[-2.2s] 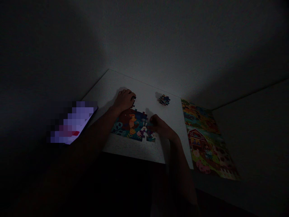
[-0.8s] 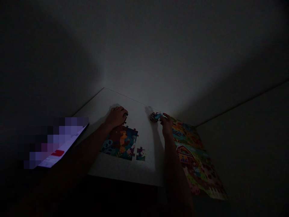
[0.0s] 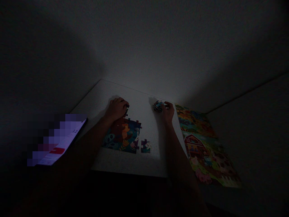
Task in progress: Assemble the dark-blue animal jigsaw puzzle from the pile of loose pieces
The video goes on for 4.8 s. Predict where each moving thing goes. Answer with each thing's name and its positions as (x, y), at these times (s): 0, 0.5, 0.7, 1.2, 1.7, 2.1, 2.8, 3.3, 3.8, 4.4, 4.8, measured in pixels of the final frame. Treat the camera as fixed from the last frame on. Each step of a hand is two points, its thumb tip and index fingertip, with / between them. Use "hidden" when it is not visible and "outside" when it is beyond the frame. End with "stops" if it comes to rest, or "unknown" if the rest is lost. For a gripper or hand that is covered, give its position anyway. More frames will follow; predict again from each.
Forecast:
dark-blue patterned puzzle piece: (126, 111) (126, 109) (126, 110) (126, 108) (125, 106) (126, 107) (131, 104) (158, 97) (161, 103) (159, 104) (159, 104)
left hand: (125, 106)/(129, 105) (125, 105)/(128, 105) (124, 105)/(128, 105) (123, 104)/(128, 103) (123, 109)/(130, 102) (127, 104)/(131, 102) (135, 101)/(137, 101) (161, 95)/(162, 94) (164, 101)/(165, 100) (142, 102)/(143, 103) (126, 136)/(129, 129)
right hand: (162, 104)/(164, 103) (163, 105)/(164, 105) (166, 105)/(166, 104) (139, 120)/(139, 120) (133, 124)/(134, 117) (122, 128)/(123, 119) (123, 128)/(123, 119) (123, 128)/(123, 119) (124, 126)/(125, 116) (127, 124)/(125, 120) (137, 124)/(135, 122)

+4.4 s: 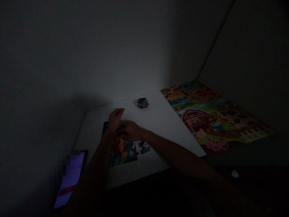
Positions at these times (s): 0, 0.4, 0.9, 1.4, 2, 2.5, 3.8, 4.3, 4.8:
puzzle piece with white flower: (144, 147) (144, 147) (144, 146) (145, 144) (146, 138) (145, 118) (142, 101) stops
blue puzzle piece: (129, 135) (129, 135) (129, 135) (129, 135) (129, 135) (129, 135) hidden hidden (137, 135)
left hand: (123, 111)/(125, 110) (121, 148)/(123, 140) (132, 158)/(123, 141) (134, 160)/(124, 141) (134, 159)/(124, 141) (134, 158)/(126, 142) (134, 135)/(139, 131) stops
right hand: (119, 137)/(117, 134) (128, 132)/(126, 130) (145, 155)/(140, 138) (144, 153)/(143, 141) (145, 143)/(148, 135) (142, 119)/(148, 115) (144, 97)/(146, 97) (146, 135)/(146, 133) (141, 155)/(139, 145)

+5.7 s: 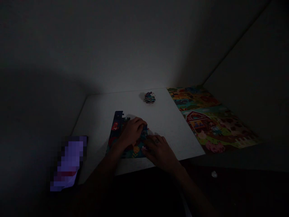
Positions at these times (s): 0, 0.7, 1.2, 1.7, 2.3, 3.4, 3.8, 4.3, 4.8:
blue puzzle piece: (144, 129) (144, 130) (143, 135) (147, 123) (151, 92) (150, 95) stops
left hand: (142, 125)/(147, 125) (144, 128)/(148, 125) (143, 136)/(147, 133) (149, 119)/(148, 121) (149, 90)/(150, 90) (138, 97)/(137, 94) (121, 130)/(120, 123) (128, 138)/(127, 128) (141, 149)/(141, 136)
right hand: (143, 150)/(142, 144) (144, 151)/(142, 143) (145, 151)/(143, 143) (146, 151)/(144, 144) (146, 149)/(144, 144) (146, 149)/(144, 143) (150, 141)/(151, 136) (148, 145)/(155, 140) (148, 143)/(153, 140)

